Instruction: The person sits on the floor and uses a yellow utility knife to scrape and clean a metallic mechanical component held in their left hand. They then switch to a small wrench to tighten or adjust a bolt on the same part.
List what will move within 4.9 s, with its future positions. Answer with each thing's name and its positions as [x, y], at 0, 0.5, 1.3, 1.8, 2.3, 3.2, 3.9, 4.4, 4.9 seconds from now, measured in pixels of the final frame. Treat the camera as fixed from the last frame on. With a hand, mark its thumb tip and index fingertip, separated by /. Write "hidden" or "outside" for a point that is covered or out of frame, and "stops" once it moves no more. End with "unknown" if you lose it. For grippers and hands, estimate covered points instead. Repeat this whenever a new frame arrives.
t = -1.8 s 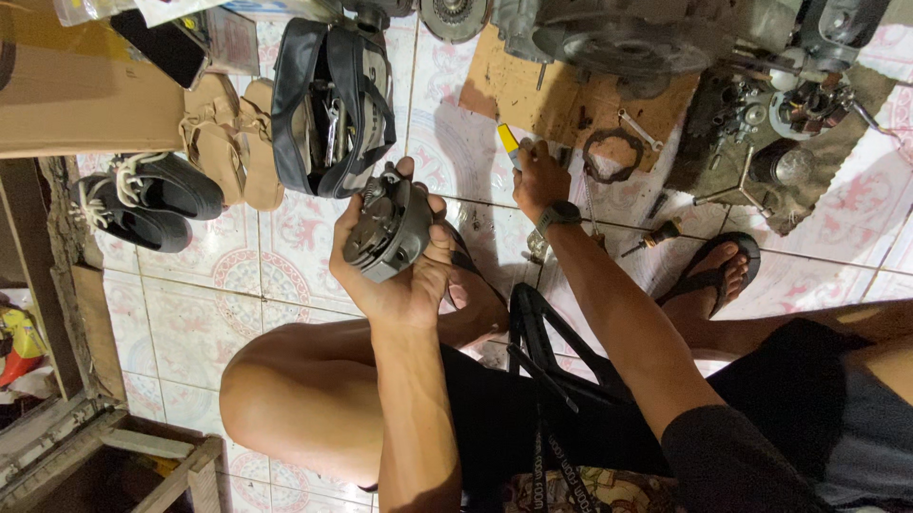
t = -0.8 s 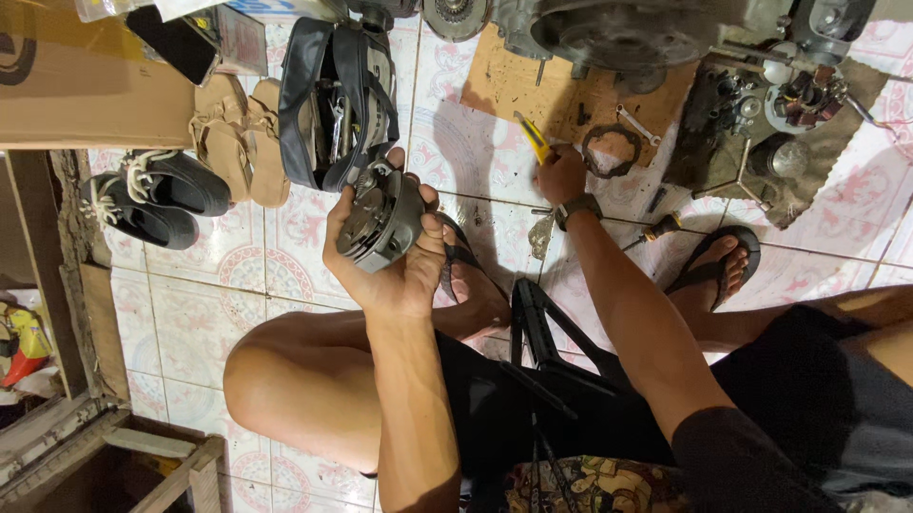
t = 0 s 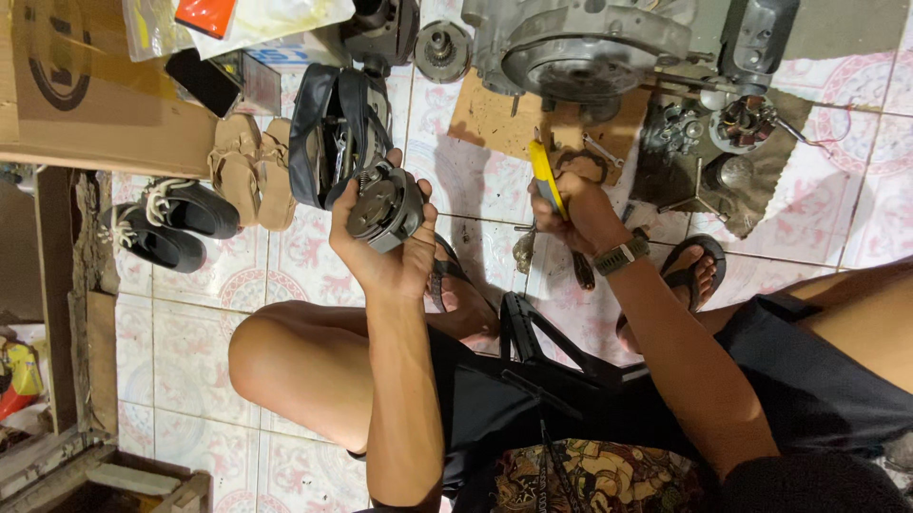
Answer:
round gray metal component with spring: [384, 208] [397, 214] [373, 198] [372, 209] [389, 220] [538, 289] [534, 272] [536, 283] [533, 287]
yellow utility knife: [546, 178] [533, 175] [509, 158] [516, 162] [548, 212] outside [872, 340] [790, 357] [775, 401]
left hand: [350, 184]/[396, 154] [360, 190]/[401, 165] [342, 170]/[377, 162] [338, 185]/[378, 167] [353, 195]/[387, 172] [478, 238]/[516, 223] [430, 259]/[551, 202] [425, 288]/[456, 261] [421, 303]/[441, 265]
right hand: [550, 188]/[541, 196] [544, 168]/[530, 171] [512, 170]/[521, 146] [519, 168]/[518, 159] [559, 209]/[531, 223] [856, 330]/[840, 217] [841, 331]/[809, 247] [703, 324]/[701, 272] [658, 359]/[671, 312]

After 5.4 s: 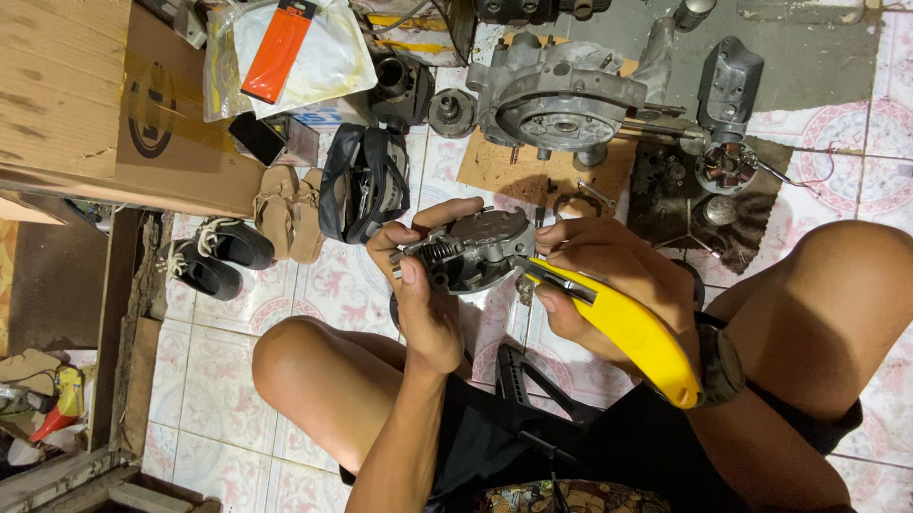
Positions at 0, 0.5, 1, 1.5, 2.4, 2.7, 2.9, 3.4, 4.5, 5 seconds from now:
yellow utility knife: [619, 321] [613, 307] [614, 302] [620, 297] [651, 296] [652, 305] [643, 307] [650, 324] [637, 343] [621, 336]
left hand: [402, 263]/[411, 243] [408, 263]/[413, 247] [406, 263]/[412, 246] [402, 263]/[411, 244] [381, 250]/[427, 228] [397, 244]/[445, 234] [392, 251]/[439, 237] [449, 283]/[415, 246] [472, 308]/[419, 268] [485, 304]/[428, 267]
right hand: [542, 294]/[556, 262] [534, 290]/[530, 277] [543, 278]/[553, 253] [541, 278]/[549, 251] [571, 270]/[578, 238] [582, 286]/[582, 246] [571, 285]/[573, 251] [582, 300]/[578, 270] [559, 325]/[554, 287] [546, 324]/[542, 280]

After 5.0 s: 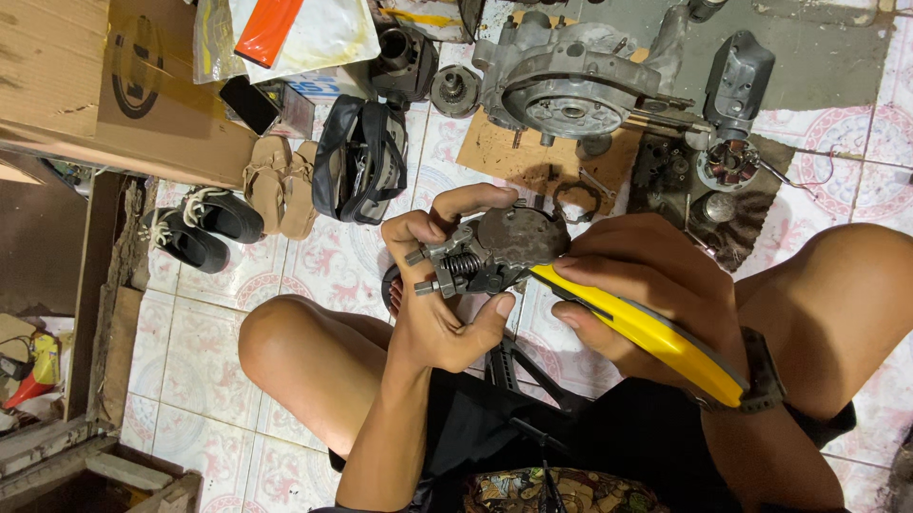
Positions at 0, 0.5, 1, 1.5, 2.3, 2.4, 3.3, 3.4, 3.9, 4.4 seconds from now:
round gray metal component with spring: [499, 249] [496, 246] [495, 246] [498, 246] [499, 248] [499, 249] [507, 243] [507, 242] [512, 239] [514, 238]
yellow utility knife: [642, 329] [623, 325] [617, 321] [641, 314] [639, 317] [652, 317] [698, 310] [700, 310] [667, 298] [673, 269]
left hand: [501, 289]/[442, 247] [497, 285]/[438, 243] [502, 282]/[438, 246] [509, 289]/[442, 250] [508, 287]/[441, 248] [508, 287]/[441, 248] [468, 273]/[447, 228] [472, 270]/[448, 228] [487, 250]/[454, 229] [485, 250]/[456, 232]
right hand: [562, 313]/[561, 267] [548, 313]/[555, 267] [545, 307]/[552, 272] [562, 305]/[571, 264] [571, 308]/[566, 275] [578, 308]/[575, 275] [615, 294]/[609, 259] [612, 289]/[607, 260] [571, 271]/[592, 253] [577, 263]/[602, 248]

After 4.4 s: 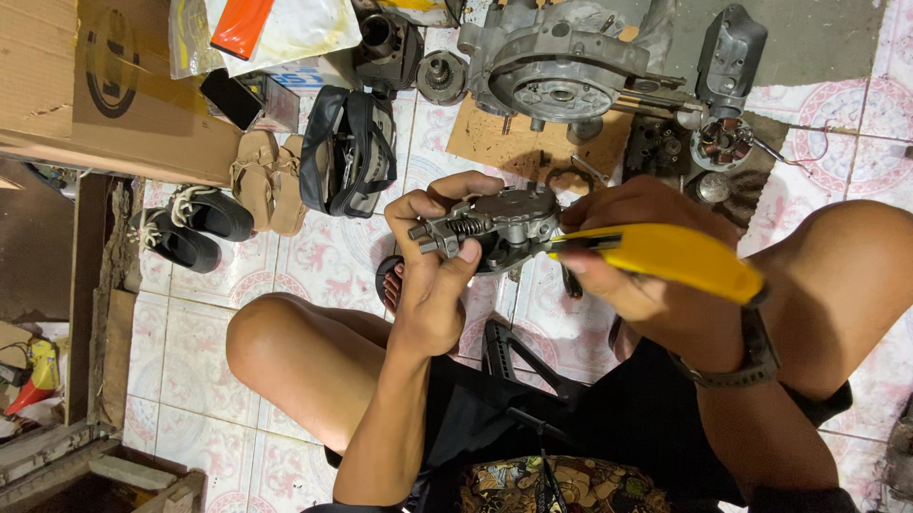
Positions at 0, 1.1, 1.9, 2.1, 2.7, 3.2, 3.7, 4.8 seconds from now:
yellow utility knife: [660, 255] [685, 297] [660, 286] [650, 288] [669, 320] [631, 314] [604, 292] [605, 280]
left hand: [467, 242]/[437, 224] [447, 279]/[419, 231] [428, 266]/[427, 232] [424, 268]/[428, 227] [404, 258]/[430, 224] [411, 222]/[458, 219] [436, 215]/[482, 212] [449, 214]/[526, 192]
right hand: [563, 251]/[588, 236] [582, 283]/[589, 250] [565, 266]/[580, 241] [556, 278]/[573, 247] [579, 317]/[582, 264] [555, 294]/[561, 259] [522, 266]/[547, 237] [523, 257]/[542, 230]

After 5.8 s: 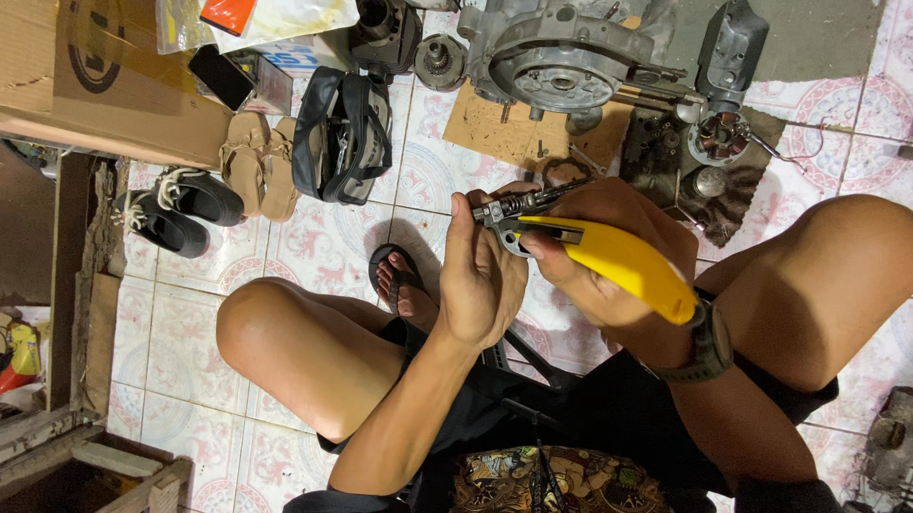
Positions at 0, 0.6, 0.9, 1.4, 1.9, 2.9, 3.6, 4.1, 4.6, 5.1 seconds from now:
round gray metal component with spring: [522, 214] [526, 215] [523, 218] [527, 222] [526, 224] [543, 232] [519, 232] [435, 203] [454, 221] [477, 217]
yellow utility knife: [613, 258] [625, 257] [621, 256] [638, 244] [644, 250] [772, 220] [742, 224] [565, 181] [535, 234] [532, 253]
left hand: [459, 198]/[538, 190] [463, 200]/[540, 190] [461, 201]/[540, 192] [462, 199]/[543, 191] [460, 203]/[523, 201] [454, 208]/[498, 210] [422, 198]/[467, 199] [355, 189]/[403, 168] [395, 190]/[442, 181] [450, 179]/[475, 174]
right hand: [529, 239]/[553, 216] [538, 234]/[565, 208] [527, 237]/[558, 221] [550, 227]/[574, 203] [555, 226]/[580, 202] [692, 227]/[741, 211] [669, 192]/[682, 154] [542, 176]/[556, 181] [529, 249]/[551, 214] [585, 170]/[591, 163]

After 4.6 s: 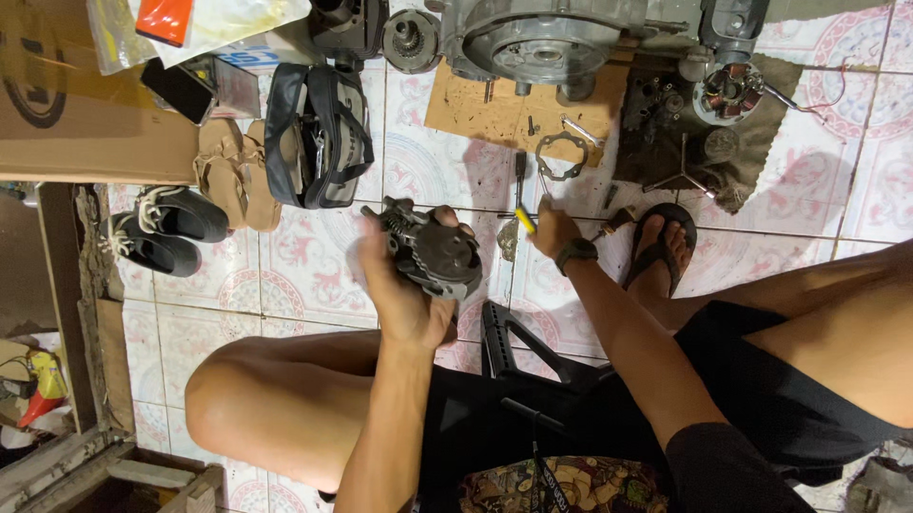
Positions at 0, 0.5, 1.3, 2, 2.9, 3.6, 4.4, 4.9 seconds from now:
round gray metal component with spring: [432, 252] [459, 242] [451, 276] [489, 287] [501, 290] [508, 313] [508, 327] [500, 306]
yellow utility knife: [531, 224] [530, 244] [530, 244] [530, 244] hidden hidden hidden hidden
small silver wrench: [581, 131] [574, 123] [527, 177] outside hidden hidden outside outside
left hand: [362, 229]/[414, 208] [422, 207]/[452, 190] [461, 271]/[447, 216] [501, 298]/[489, 244] [530, 298]/[507, 258] [525, 308]/[527, 274] [521, 341]/[520, 288] [523, 339]/[502, 262]
right hand: [527, 238]/[546, 198] [580, 145]/[586, 136] [542, 181]/[539, 173] [550, 275]/[509, 244] [547, 280]/[530, 267] [554, 298]/[531, 291] [563, 295]/[531, 288] [545, 290]/[539, 278]

